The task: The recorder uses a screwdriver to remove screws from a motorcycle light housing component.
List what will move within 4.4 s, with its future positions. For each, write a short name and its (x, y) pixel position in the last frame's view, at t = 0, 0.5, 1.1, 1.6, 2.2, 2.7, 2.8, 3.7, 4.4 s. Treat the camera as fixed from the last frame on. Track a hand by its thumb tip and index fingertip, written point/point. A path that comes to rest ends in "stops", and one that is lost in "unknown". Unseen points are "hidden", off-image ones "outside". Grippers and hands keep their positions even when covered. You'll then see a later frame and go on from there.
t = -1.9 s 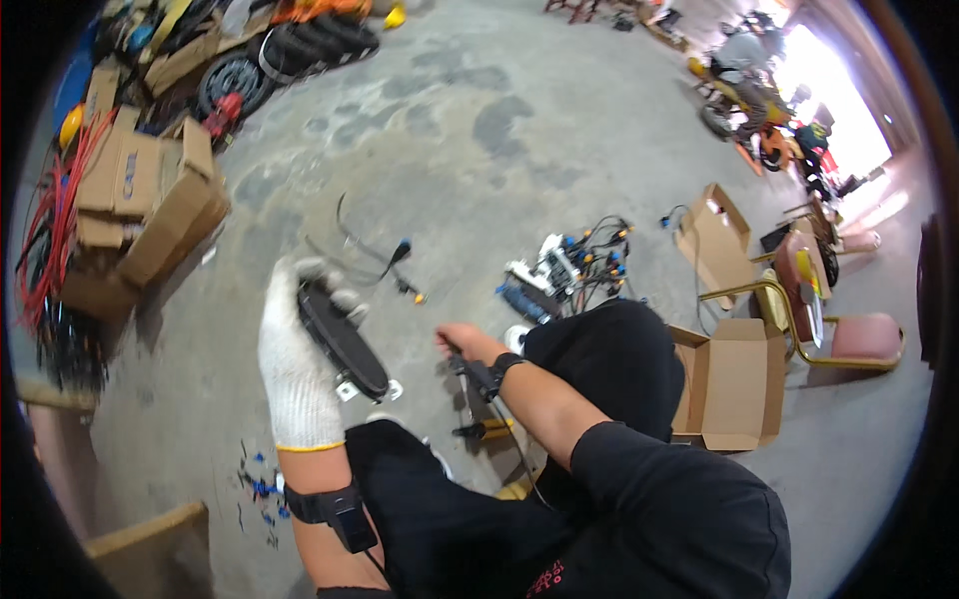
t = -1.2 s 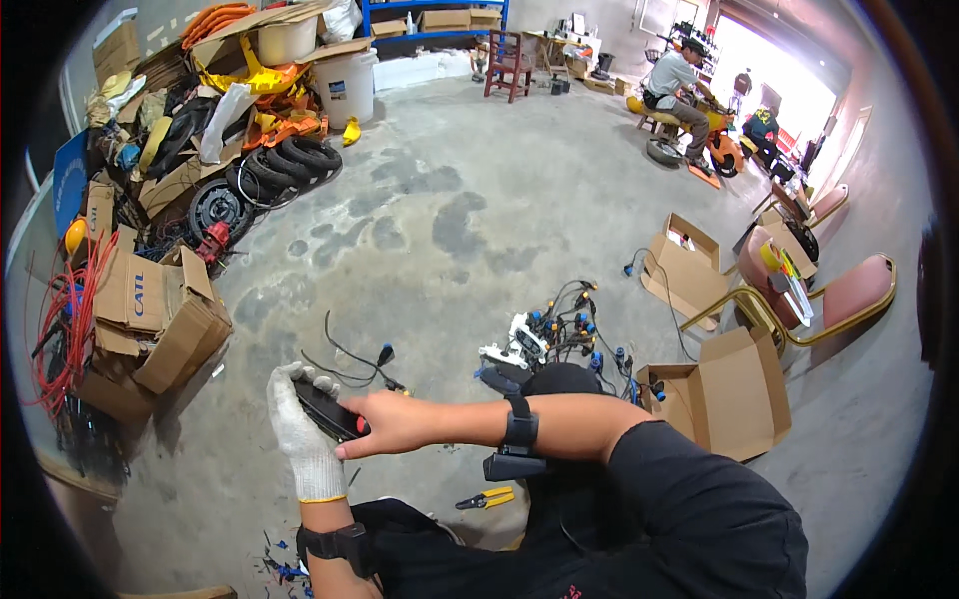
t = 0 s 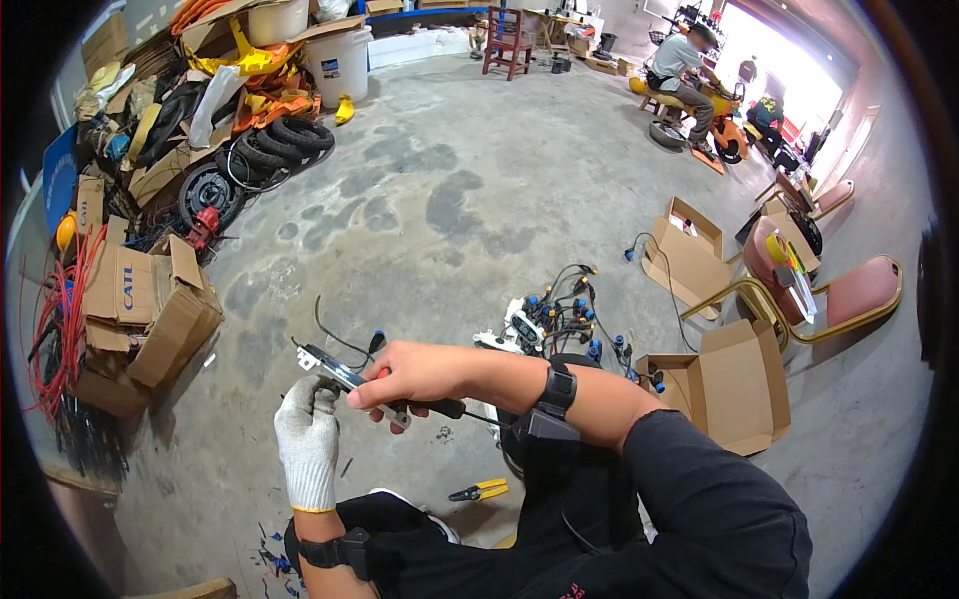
black oval light housing: (348, 382) (348, 369) (351, 378) (349, 378) (354, 345) (330, 378) (319, 391) stops
black and red screwdriver: (451, 409) (439, 415) (445, 416) (443, 416) (437, 404) (375, 401) (367, 414) (402, 312) (403, 338)
left hand: (322, 390)/(324, 383) (325, 386)/(321, 377) (340, 399)/(335, 382) (342, 402)/(332, 388) (319, 381)/(306, 363) (332, 378)/(351, 367) (325, 382)/(342, 378) (271, 377)/(316, 354) (308, 371)/(322, 357)
right hand: (353, 401)/(377, 413) (340, 389)/(367, 406) (349, 405)/(376, 415) (343, 409)/(370, 417) (342, 377)/(369, 387) (357, 422)/(355, 376) (350, 434)/(343, 380) (408, 255)/(422, 230) (400, 275)/(419, 242)

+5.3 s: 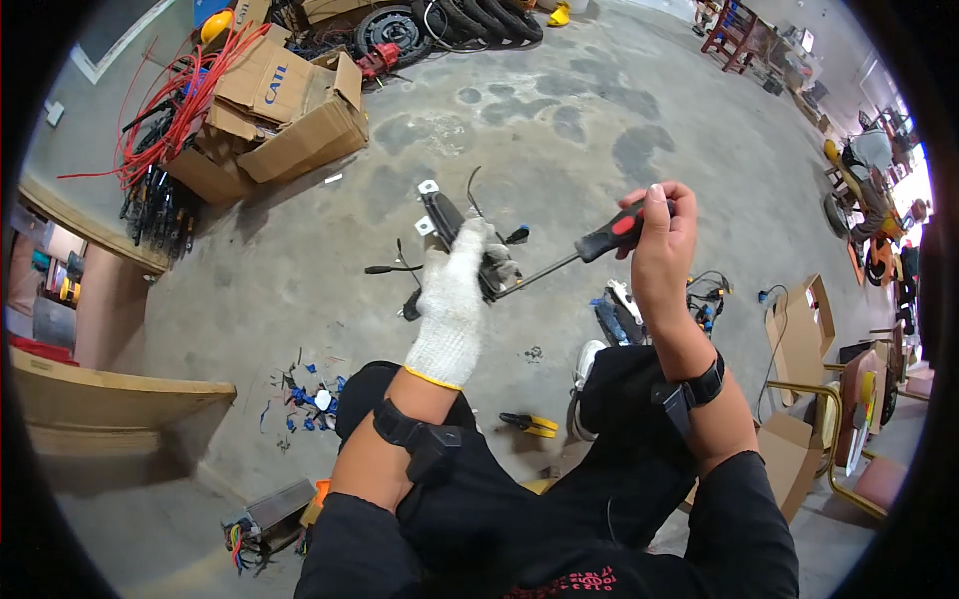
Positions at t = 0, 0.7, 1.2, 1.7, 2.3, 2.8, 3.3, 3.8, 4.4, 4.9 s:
black oval light housing: (460, 243) (454, 252) (451, 247) (453, 255) (447, 256) (438, 259) stops
black and red screwdriver: (590, 247) (570, 266) (568, 264) (565, 269) (557, 265) (548, 274) (552, 264) (539, 269) (539, 268) (561, 266)
left hand: (475, 223)/(479, 227) (463, 228)/(465, 233) (464, 228)/(462, 233) (461, 232)/(466, 236) (454, 233)/(457, 240) (446, 238)/(447, 242) (447, 237)/(448, 242) (445, 238)/(444, 241) (439, 235)/(440, 239) (443, 229)/(448, 236)
right hand: (651, 187)/(648, 185) (626, 235)/(616, 215) (610, 222)/(594, 217) (604, 224)/(595, 237) (596, 209)/(575, 214) (580, 240)/(576, 237) (590, 219)/(573, 208) (578, 250)/(575, 244) (578, 246)/(569, 239) (597, 238)/(580, 212)

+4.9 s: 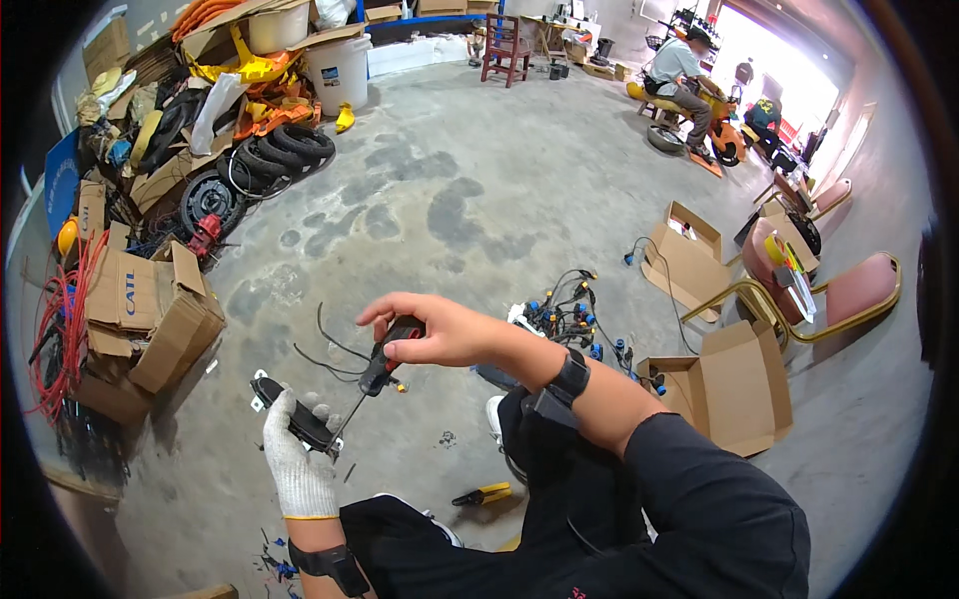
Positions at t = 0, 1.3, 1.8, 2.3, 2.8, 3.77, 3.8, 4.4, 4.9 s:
right hand: (385, 345)/(367, 330) (389, 353)/(384, 338) (382, 332)/(369, 321) (390, 349)/(393, 341) (381, 339)/(371, 329) (381, 336)/(380, 337) (382, 335)/(383, 337) (377, 334)/(363, 329) (381, 344)/(372, 332)

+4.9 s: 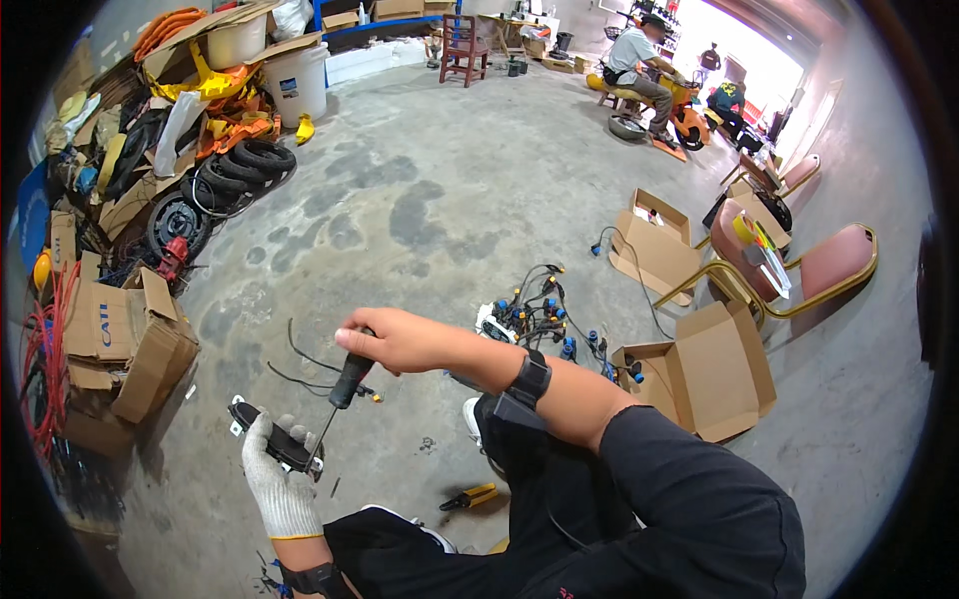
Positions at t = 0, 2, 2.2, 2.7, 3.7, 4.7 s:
right hand: (348, 355)/(339, 344) (349, 348)/(339, 334) (355, 354)/(347, 338) (347, 342)/(341, 337) (349, 340)/(343, 332) (344, 334)/(348, 343)

